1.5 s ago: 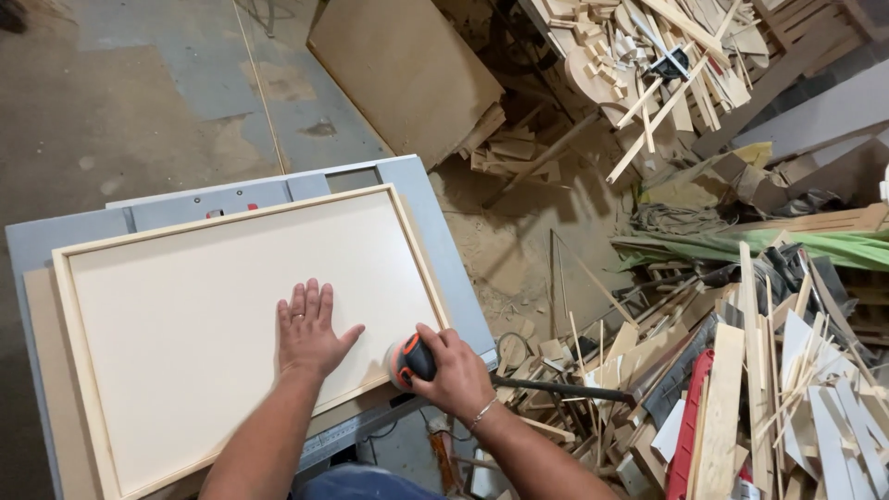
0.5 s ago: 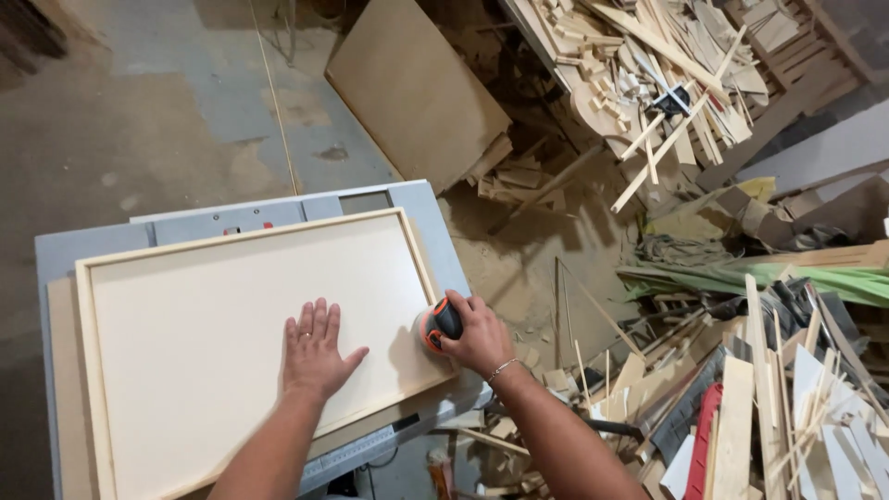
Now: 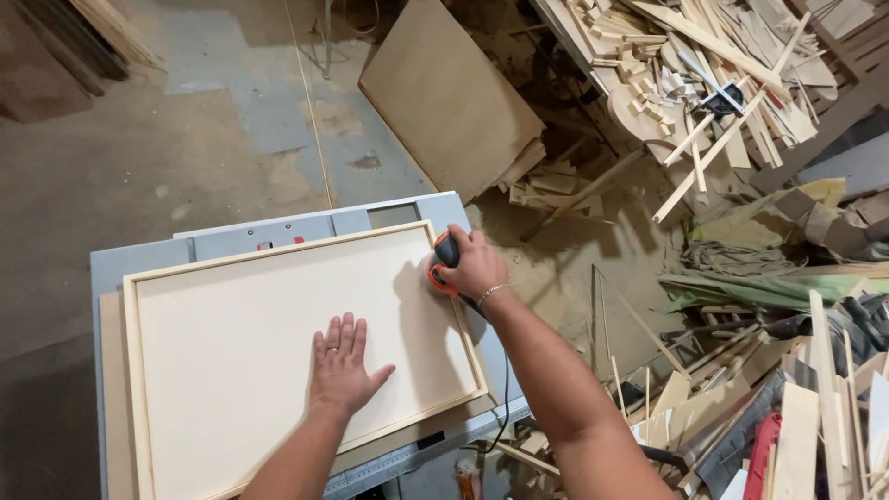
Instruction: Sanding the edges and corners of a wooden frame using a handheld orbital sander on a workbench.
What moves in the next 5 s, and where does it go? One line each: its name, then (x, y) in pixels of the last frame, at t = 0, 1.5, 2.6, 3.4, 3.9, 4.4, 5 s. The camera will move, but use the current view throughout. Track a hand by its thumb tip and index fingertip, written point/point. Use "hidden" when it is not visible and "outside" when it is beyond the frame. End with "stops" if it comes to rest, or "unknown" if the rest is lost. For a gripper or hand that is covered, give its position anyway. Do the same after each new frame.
orange and black orbital sander: (444, 262) (343, 228) (448, 254) (485, 375) (485, 398) (429, 432) (288, 489)
wooden frame with white and brown panel: (303, 358) (297, 362) (297, 364) (294, 362) (297, 357) (295, 363) (286, 365)
left hand: (392, 364)/(361, 320) (393, 370)/(358, 324) (396, 371)/(359, 326) (390, 369)/(350, 331) (221, 432)/(196, 367) (218, 444)/(192, 378) (218, 448)/(189, 383)
right hand: (442, 271)/(451, 228) (340, 235)/(343, 190) (444, 260)/(451, 216) (492, 396)/(492, 342) (487, 416)/(496, 365) (427, 444)/(445, 385) outside/(303, 438)

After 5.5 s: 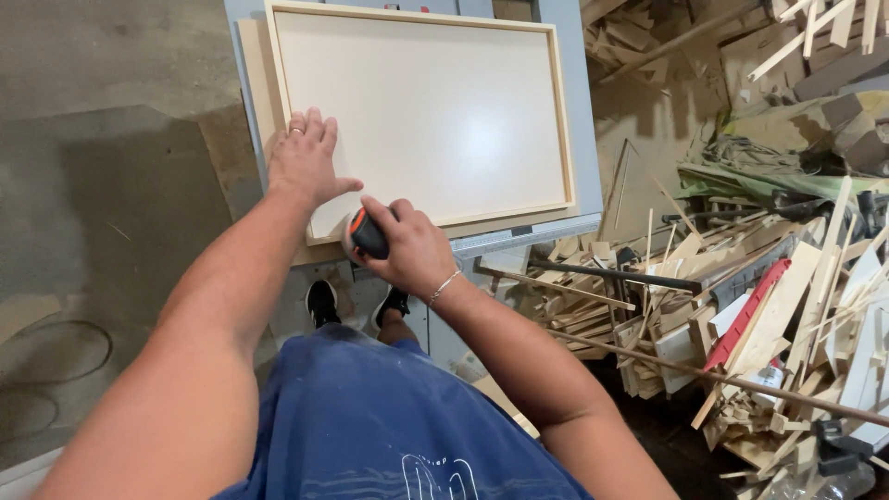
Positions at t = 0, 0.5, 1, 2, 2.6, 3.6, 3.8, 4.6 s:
orange and black orbital sander: (367, 235) (338, 241) (482, 210) (553, 203) (365, 232) (314, 236) (368, 225) (542, 204)
wooden frame with white and brown panel: (428, 118) (414, 120) (414, 116) (430, 122) (422, 116) (409, 117) (411, 113) (423, 119)
left hand: (366, 186)/(329, 124) (359, 181)/(325, 120) (356, 173)/(320, 114) (293, 166)/(290, 115) (298, 170)/(292, 117) (304, 176)/(285, 115) (303, 176)/(286, 117) (308, 169)/(295, 113)
right hand: (364, 260)/(366, 200) (344, 280)/(334, 211) (478, 225)/(501, 178) (549, 209)/(578, 169) (367, 261)/(376, 198) (316, 264)/(318, 202) (365, 247)/(380, 191) (544, 208)/(569, 170)

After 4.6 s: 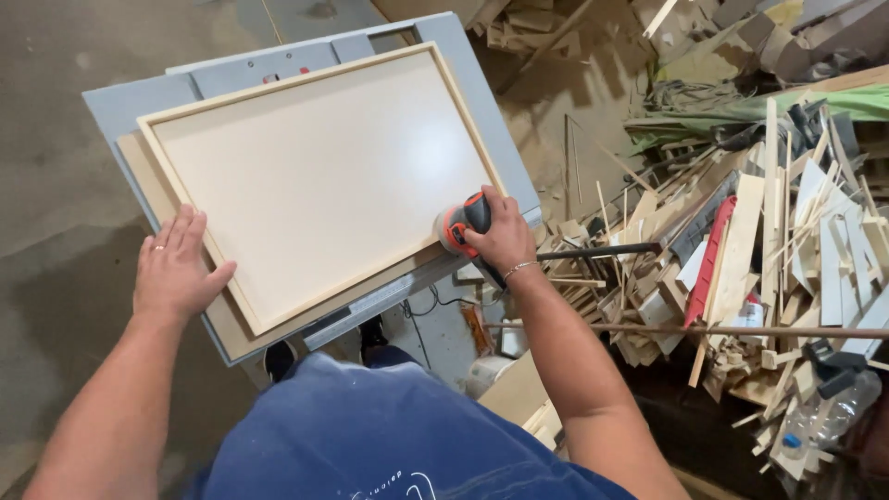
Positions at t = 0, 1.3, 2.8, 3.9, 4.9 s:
orange and black orbital sander: (467, 226) (478, 100) (484, 107) (473, 219) (279, 314)
left hand: (228, 261)/(200, 211) (375, 251)/(338, 220) (385, 255)/(341, 218) (301, 263)/(277, 215) (292, 258)/(271, 216)
right hand: (468, 230)/(483, 187) (479, 104)/(488, 59) (485, 119)/(486, 71) (477, 233)/(484, 184) (288, 343)/(268, 289)

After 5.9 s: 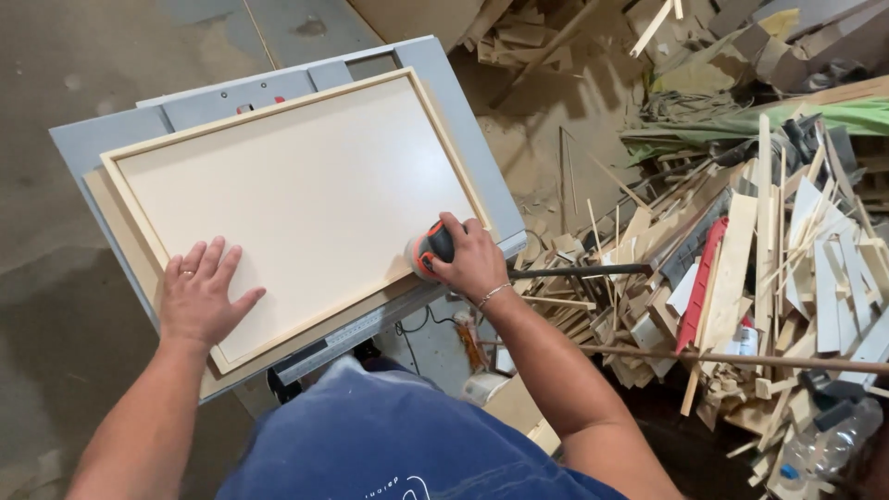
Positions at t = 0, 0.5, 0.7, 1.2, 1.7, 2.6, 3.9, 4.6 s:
orange and black orbital sander: (433, 250) (506, 214) (515, 193) (474, 159) (454, 141) (453, 154) (447, 183) (447, 183)
wooden frame with white and brown panel: (303, 208) (297, 215) (293, 223) (249, 261) (266, 258) (110, 279) (84, 290) (203, 309)
left hand: (261, 290)/(238, 252) (185, 290)/(155, 292) (166, 306)/(153, 310) (117, 360)/(141, 390) (144, 371)/(160, 400) outside outside (16, 449)/(49, 440)
right hand: (434, 262)/(442, 218) (503, 218)/(512, 186) (513, 198)/(521, 161) (472, 168)/(475, 122) (453, 150)/(453, 102) (448, 157)/(445, 111) (416, 134)/(425, 98) (213, 340)/(189, 210)

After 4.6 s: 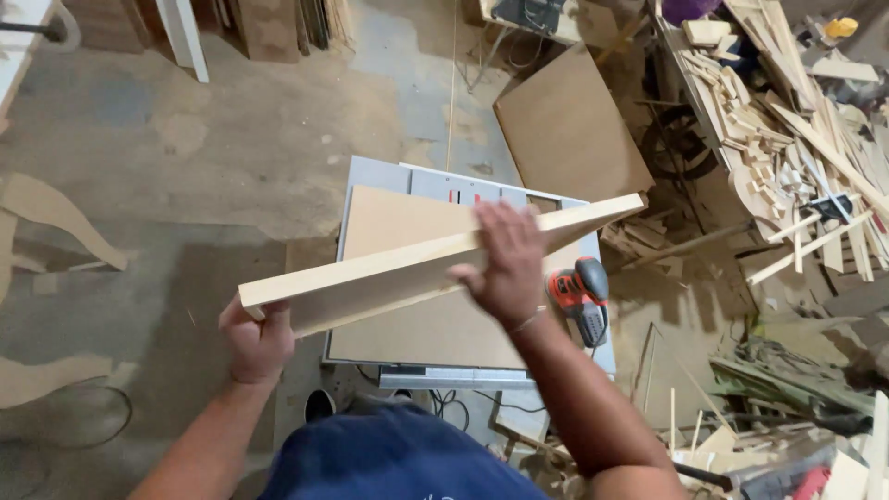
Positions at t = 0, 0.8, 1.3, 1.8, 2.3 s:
wooden frame with white and brown panel: (431, 267) (439, 294) (387, 286) (356, 280) (329, 272)
left hand: (275, 294)/(277, 304) (241, 361)/(260, 325) (239, 292)/(224, 262) (193, 284)/(203, 292) (165, 272)/(167, 289)
right hand: (447, 278)/(475, 207) (639, 218)/(628, 227) (572, 312)/(574, 301) (539, 340)/(544, 325) (535, 338)/(530, 329)

